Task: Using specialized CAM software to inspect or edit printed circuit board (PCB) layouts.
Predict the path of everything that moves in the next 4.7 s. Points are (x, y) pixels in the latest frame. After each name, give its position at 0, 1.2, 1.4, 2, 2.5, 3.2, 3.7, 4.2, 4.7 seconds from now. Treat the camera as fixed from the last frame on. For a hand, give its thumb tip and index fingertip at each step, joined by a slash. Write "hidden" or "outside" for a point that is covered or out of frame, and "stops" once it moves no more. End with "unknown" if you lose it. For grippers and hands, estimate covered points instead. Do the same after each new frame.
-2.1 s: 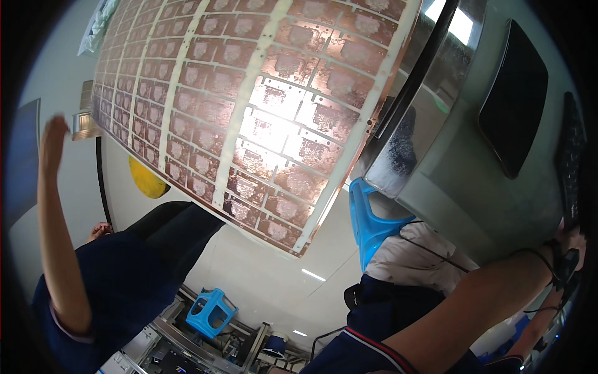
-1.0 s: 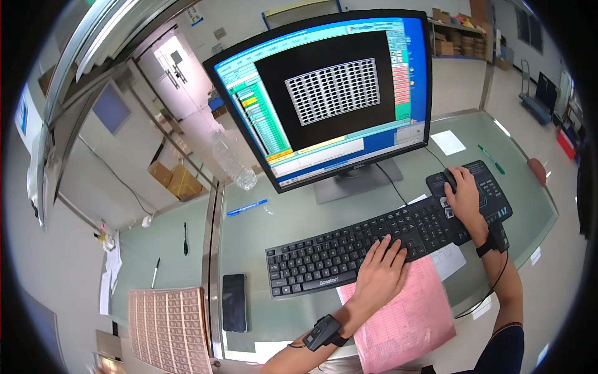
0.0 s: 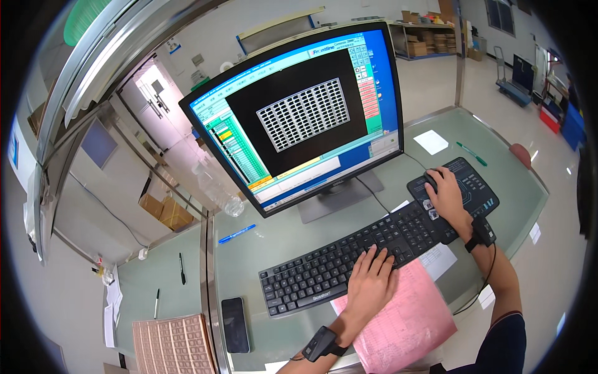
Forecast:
left hand: (395, 270)/(390, 257) (394, 271)/(389, 256) (393, 271)/(388, 256) (395, 266)/(384, 239) (417, 253)/(403, 224) (318, 303)/(291, 283) (303, 309)/(279, 292) stops

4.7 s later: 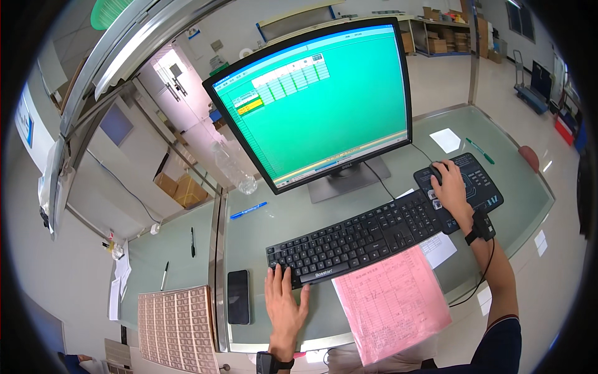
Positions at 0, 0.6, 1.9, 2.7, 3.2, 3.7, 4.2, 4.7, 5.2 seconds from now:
left hand: (305, 286)/(286, 270) (313, 291)/(297, 271) (318, 279)/(303, 262) (324, 282)/(315, 262) (328, 282)/(318, 262) (323, 282)/(316, 263) (309, 272)/(300, 251) (313, 273)/(302, 256) unknown

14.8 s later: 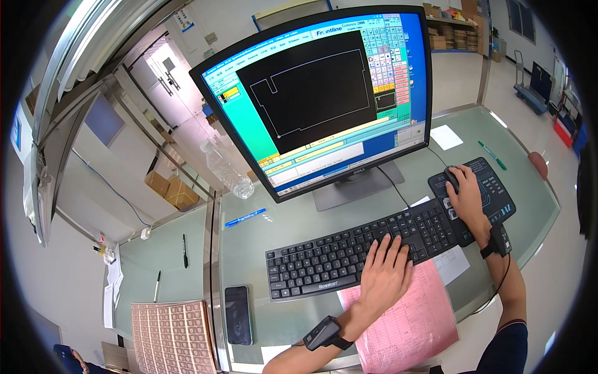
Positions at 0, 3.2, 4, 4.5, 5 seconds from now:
black wired computer mouse: (452, 180) (453, 179) (463, 172) (458, 170) (454, 171)
right hand: (450, 184)/(452, 169) (450, 184)/(453, 170) (464, 172)/(463, 159) (461, 168)/(461, 156) (458, 171)/(457, 159)

